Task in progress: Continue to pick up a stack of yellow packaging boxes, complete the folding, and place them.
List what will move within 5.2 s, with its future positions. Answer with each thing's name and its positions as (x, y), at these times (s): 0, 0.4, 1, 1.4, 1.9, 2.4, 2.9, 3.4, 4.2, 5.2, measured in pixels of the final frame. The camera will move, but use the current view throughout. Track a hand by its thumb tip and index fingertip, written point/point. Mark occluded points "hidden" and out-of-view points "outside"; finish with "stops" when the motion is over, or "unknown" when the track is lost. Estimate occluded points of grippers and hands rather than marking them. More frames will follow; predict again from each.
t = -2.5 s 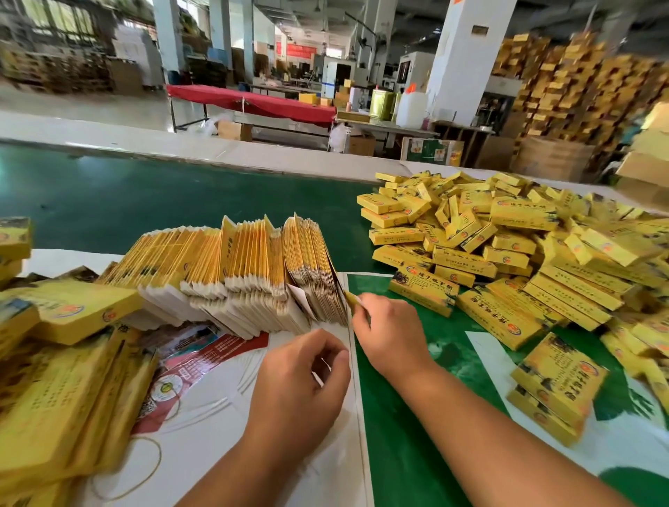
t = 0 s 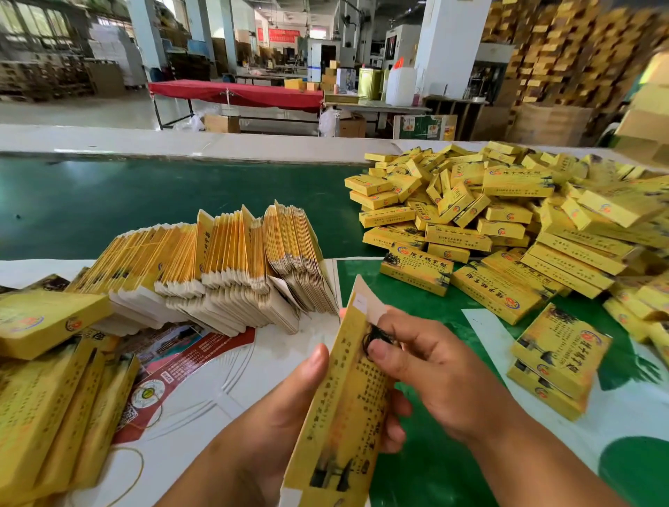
yellow packaging box: (343, 408) (348, 403) (342, 372) (339, 368) (341, 380) (355, 389) (339, 392) (332, 407) (383, 422) (354, 414)
right hand: (368, 342)/(358, 361) (376, 341)/(353, 331) (356, 343)/(339, 363) (361, 342)/(340, 367) (363, 330)/(357, 358) (384, 312)/(371, 346) (376, 328)/(364, 291) (374, 344)/(371, 348) (385, 323)/(404, 363) (372, 349)/(358, 325)

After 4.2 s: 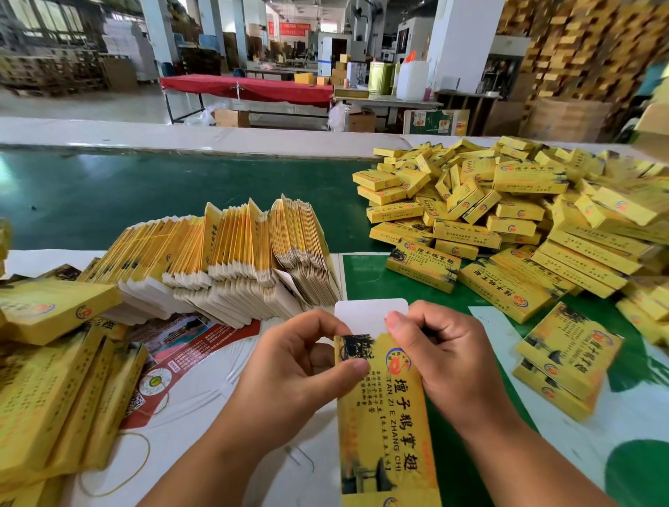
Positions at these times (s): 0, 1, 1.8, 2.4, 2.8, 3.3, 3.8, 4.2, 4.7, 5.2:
yellow packaging box: (385, 416) (356, 408) (344, 407) (350, 354) (351, 357) (341, 348) (384, 348) (354, 329) (344, 343) (345, 349)
left hand: (370, 367)/(354, 352) (351, 350)/(339, 332) (347, 341)/(344, 313) (381, 393)/(346, 311) (372, 397)/(339, 314) (362, 384)/(320, 298) (398, 422)/(371, 295) (337, 335)/(339, 318) (344, 347)/(333, 305) (332, 331)/(327, 306)
right hand: (388, 318)/(407, 359) (375, 344)/(362, 320) (361, 342)/(363, 346) (379, 314)/(381, 340) (376, 317)/(385, 344) (351, 338)/(353, 294) (416, 301)/(404, 301) (394, 316)/(377, 335) (366, 339)/(377, 316) (367, 344)/(371, 296)

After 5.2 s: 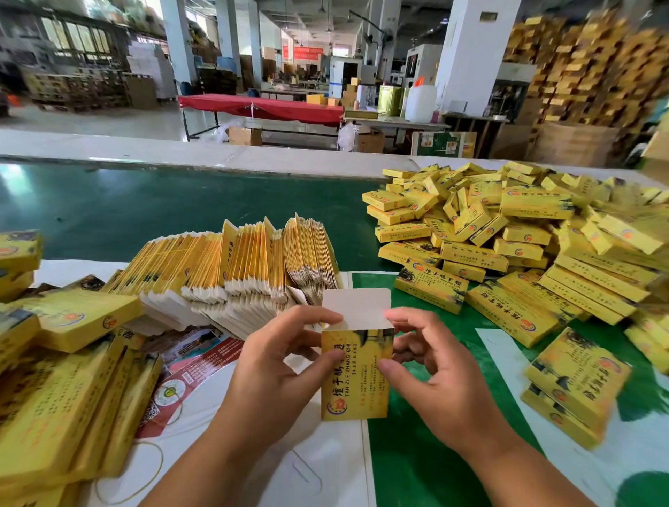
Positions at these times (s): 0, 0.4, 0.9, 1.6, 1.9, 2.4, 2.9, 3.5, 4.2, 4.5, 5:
yellow packaging box: (356, 368) (360, 380) (362, 377) (360, 383) (360, 362) (366, 368) (350, 366) (349, 370) (391, 375) (549, 345) (591, 366)
left hand: (344, 349)/(341, 325) (350, 351)/(344, 353) (345, 349)/(351, 316) (349, 347)/(344, 332) (404, 400)/(353, 314) (395, 411)/(362, 318) (386, 389)/(342, 294) (386, 386)/(358, 317) (371, 375)/(381, 352) (385, 395)/(388, 380) (377, 391)/(383, 387)
right hand: (377, 364)/(383, 316) (382, 350)/(390, 358) (382, 355)/(384, 319) (380, 349)/(382, 344) (380, 341)/(388, 344) (385, 337)/(386, 352) (365, 353)/(361, 327) (365, 357)/(350, 331) (413, 332)/(408, 324) (589, 314)/(589, 315) (623, 324)/(626, 334)

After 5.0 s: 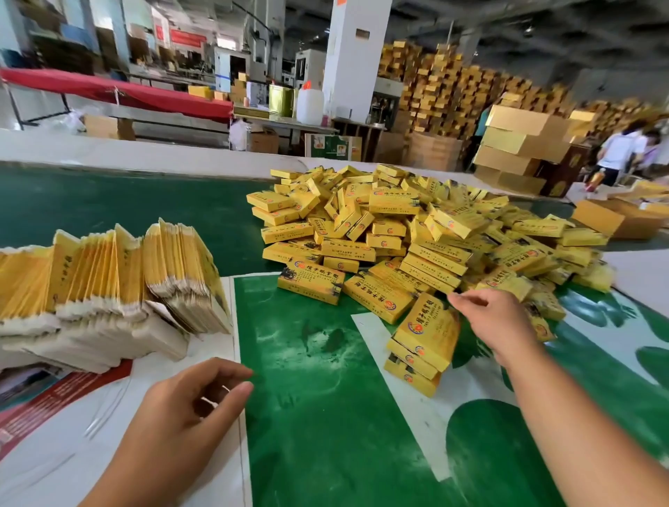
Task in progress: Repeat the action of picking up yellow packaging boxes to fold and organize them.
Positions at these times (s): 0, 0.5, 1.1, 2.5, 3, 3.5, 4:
yellow packaging box: hidden hidden (227, 275) (244, 398) (229, 438) (210, 388) (201, 388)
left hand: (250, 393)/(254, 387) (200, 358)/(199, 381) (195, 351)/(196, 375) (230, 384)/(250, 337) (195, 372)/(225, 385) (213, 362)/(255, 349) (229, 365)/(217, 343)
right hand: (450, 294)/(453, 301) (213, 328)/(231, 276) (254, 295)/(260, 322) (244, 371)/(250, 343) (244, 381)/(245, 397) (227, 368)/(240, 333) (211, 389)/(200, 390)

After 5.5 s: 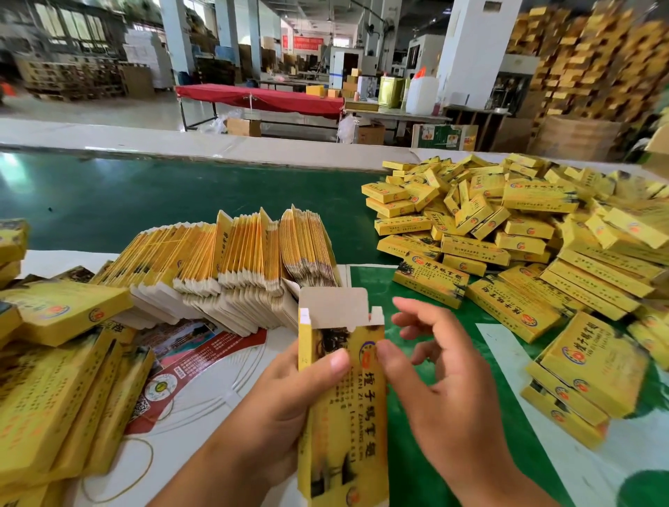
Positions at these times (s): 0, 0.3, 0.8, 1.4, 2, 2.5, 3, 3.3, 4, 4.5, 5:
yellow packaging box: (343, 406) (335, 418) (345, 426) (389, 446) (350, 416) (350, 416) (346, 419) (339, 424) (356, 363) (359, 359) (351, 361)
left hand: (362, 369)/(381, 340) (348, 380)/(385, 352) (365, 383)/(371, 362) (370, 375)/(347, 385) (349, 363)/(340, 301) (351, 357)/(344, 336) (347, 336)/(346, 341) (344, 349)/(348, 332) (384, 400)/(352, 309) (384, 397)/(349, 299) (378, 392)/(335, 291)
right hand: (385, 343)/(387, 301) (377, 364)/(374, 324) (379, 355)/(381, 377) (390, 345)/(399, 378) (375, 357)/(384, 300) (378, 369)/(366, 332) (377, 362)/(361, 328) (372, 359)/(357, 341) (393, 335)/(377, 313) (397, 337)/(380, 309) (369, 349)/(363, 296)

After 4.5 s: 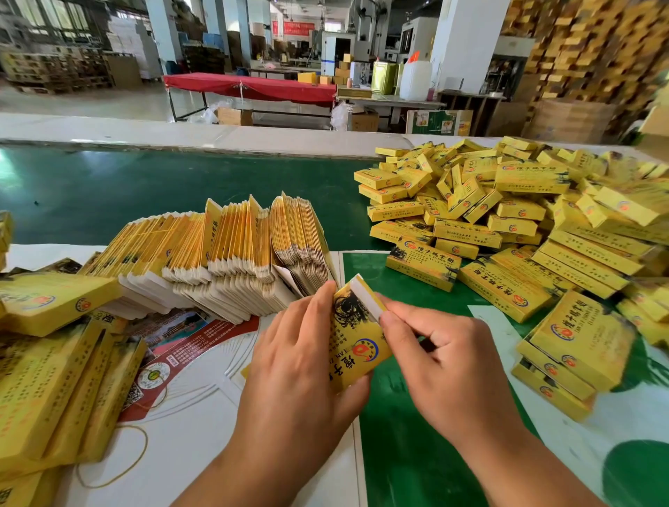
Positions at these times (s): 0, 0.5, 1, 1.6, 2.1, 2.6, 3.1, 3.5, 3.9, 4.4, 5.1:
yellow packaging box: (349, 340) (341, 341) (403, 323) (349, 341) (345, 348) (348, 352) (348, 356) (346, 359) (349, 338) (361, 344) (343, 342)
left hand: (374, 376)/(338, 281) (368, 371)/(324, 273) (390, 409)/(376, 287) (341, 340)/(337, 320) (344, 341)/(325, 300) (331, 320)/(336, 307) (326, 326)/(332, 320) (341, 329)/(333, 319) (401, 383)/(337, 291) (387, 390)/(353, 301) (374, 364)/(331, 271)
right hand: (386, 316)/(369, 290) (358, 328)/(351, 277) (431, 296)/(413, 298) (379, 331)/(392, 295) (372, 341)/(368, 303) (373, 325)/(388, 291) (376, 331)/(372, 313) (370, 331)/(371, 319) (369, 314)/(380, 320) (383, 310)/(373, 307) (353, 330)/(344, 289)

